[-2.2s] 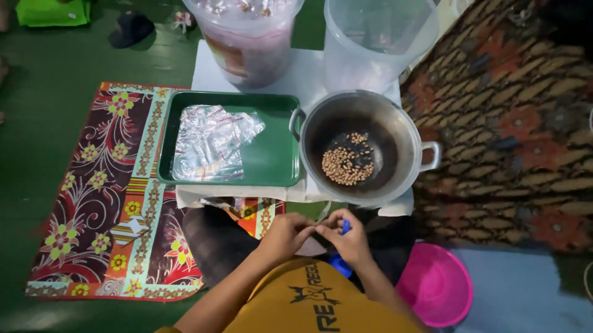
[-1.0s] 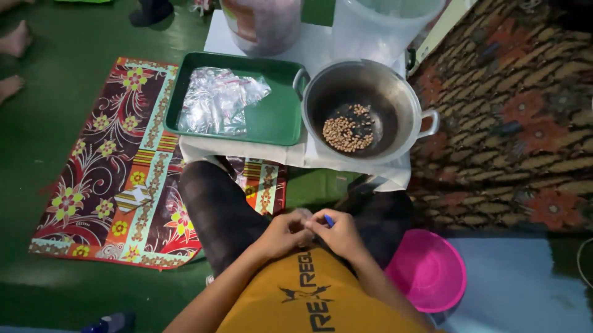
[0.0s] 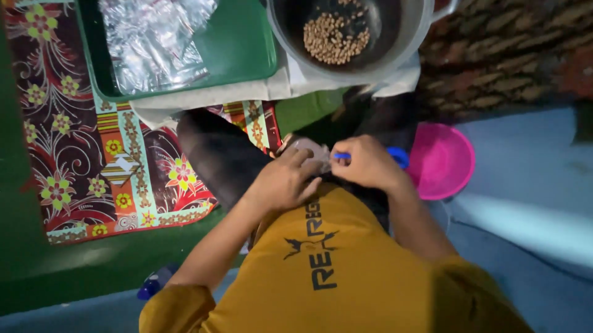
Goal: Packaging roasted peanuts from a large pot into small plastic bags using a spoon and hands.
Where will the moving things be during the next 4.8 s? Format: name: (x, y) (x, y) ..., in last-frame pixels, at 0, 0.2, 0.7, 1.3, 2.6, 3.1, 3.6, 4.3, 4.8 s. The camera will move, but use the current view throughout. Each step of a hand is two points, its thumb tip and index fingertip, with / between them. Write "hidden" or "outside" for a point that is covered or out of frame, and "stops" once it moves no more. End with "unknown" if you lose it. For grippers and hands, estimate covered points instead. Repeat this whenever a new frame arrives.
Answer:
blue plastic spoon: (369, 157) (376, 139) (380, 41) (395, 33) (384, 33) (469, 99) (395, 114) (382, 122) (382, 124)
small clear plastic bag: (320, 160) (302, 164) (285, 157) (302, 52) (329, 31) (348, 22) (351, 98) (346, 115) (350, 121)
left hand: (316, 179)/(317, 170) (301, 169)/(301, 161) (283, 164)/(283, 157) (303, 65)/(302, 55) (323, 38)/(318, 12) (347, 32)/(350, 25) (356, 105)/(359, 78) (350, 117)/(349, 108) (350, 120)/(347, 117)
right hand: (333, 166)/(340, 164) (384, 110)/(367, 108) (386, 58)/(384, 47) (431, 53)/(421, 43) (409, 79)/(408, 65) (525, 138)/(496, 113) (362, 101)/(363, 99) (354, 108)/(357, 112) (353, 117)/(358, 118)

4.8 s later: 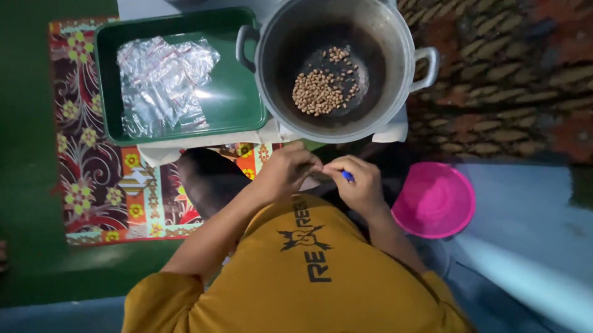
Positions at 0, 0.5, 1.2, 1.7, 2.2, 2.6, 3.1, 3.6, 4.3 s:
blue plastic spoon: (347, 176) (380, 156) (371, 161) (369, 162) (353, 169) (336, 176) (319, 177) (332, 185) (344, 172)
small clear plastic bag: hidden hidden hidden hidden hidden (188, 108) (206, 139) (306, 168) (313, 179)
left hand: (320, 171)/(318, 168) (236, 38)/(238, 30) (317, 113)/(316, 98) (290, 85)/(292, 79) (192, 111)/(192, 111) (192, 120)/(190, 106) (217, 130)/(205, 132) (305, 178)/(300, 166) (307, 184)/(308, 181)
right hand: (322, 169)/(326, 170) (356, 162)/(363, 156) (350, 169)/(360, 164) (350, 171)/(358, 165) (333, 175)/(338, 168) (316, 187)/(317, 176) (304, 192)/(301, 181) (311, 182)/(315, 156) (317, 177)/(318, 174)

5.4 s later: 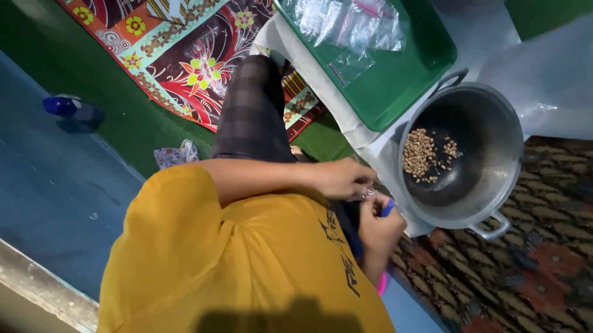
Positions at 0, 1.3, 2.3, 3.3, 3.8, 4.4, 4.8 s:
blue plastic spoon: (385, 211) (375, 226) (450, 169) (462, 194) (442, 192) (439, 188) (454, 188)
small clear plastic bag: (368, 193) (359, 200) (350, 127) (446, 134) (462, 130) (454, 126) (453, 129)
left hand: (365, 195)/(369, 192) (350, 199)/(354, 190) (350, 130)/(352, 129) (434, 139)/(447, 132) (451, 135)/(464, 132) (444, 133)/(456, 130) (440, 133)/(454, 132)
right hand: (369, 199)/(368, 201) (360, 208)/(361, 219) (455, 196)/(454, 186) (457, 224)/(463, 216) (450, 223)/(450, 213) (448, 216)/(446, 205) (440, 211)/(450, 204)

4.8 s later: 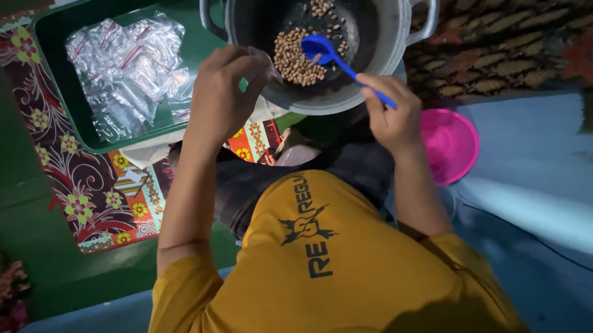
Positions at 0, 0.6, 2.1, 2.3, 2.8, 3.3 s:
blue plastic spoon: (345, 67) (363, 64) (368, 60) (453, 155) (372, 146) (367, 141)
small clear plastic bag: (265, 64) (266, 65) (281, 57) (288, 63) (329, 135) (319, 139)
left hand: (267, 77)/(268, 65) (267, 76)/(266, 64) (283, 64)/(276, 42) (291, 84)/(295, 69) (322, 142)/(329, 126) (317, 140)/(319, 137)
right hand: (364, 92)/(360, 79) (406, 75)/(394, 66) (414, 142)/(405, 111) (489, 198)/(466, 163) (341, 137)/(336, 139) (328, 135)/(329, 139)

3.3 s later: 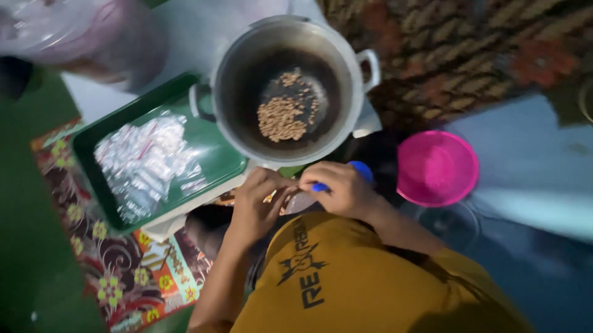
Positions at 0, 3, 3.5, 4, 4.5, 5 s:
blue plastic spoon: (338, 180) (327, 107) stops
small red fruit: hidden outside outside (484, 269) (401, 272) (342, 275)
right hand: (301, 183)/(303, 186) outside outside (405, 240)/(444, 215) outside outside

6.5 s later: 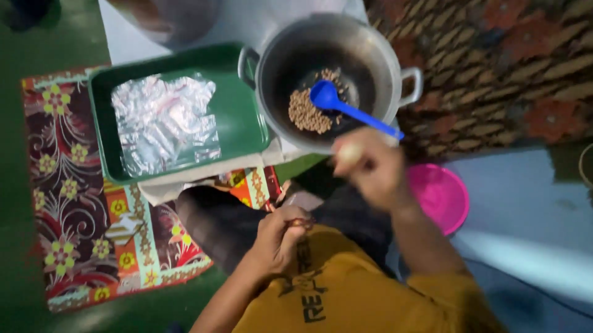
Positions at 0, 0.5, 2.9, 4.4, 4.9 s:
small red fruit: (350, 155) (393, 301) hidden hidden hidden
right hand: (337, 167)/(338, 150) (349, 281)/(391, 282) (386, 226)/(362, 200) (384, 221)/(346, 200) (384, 221)/(343, 200)

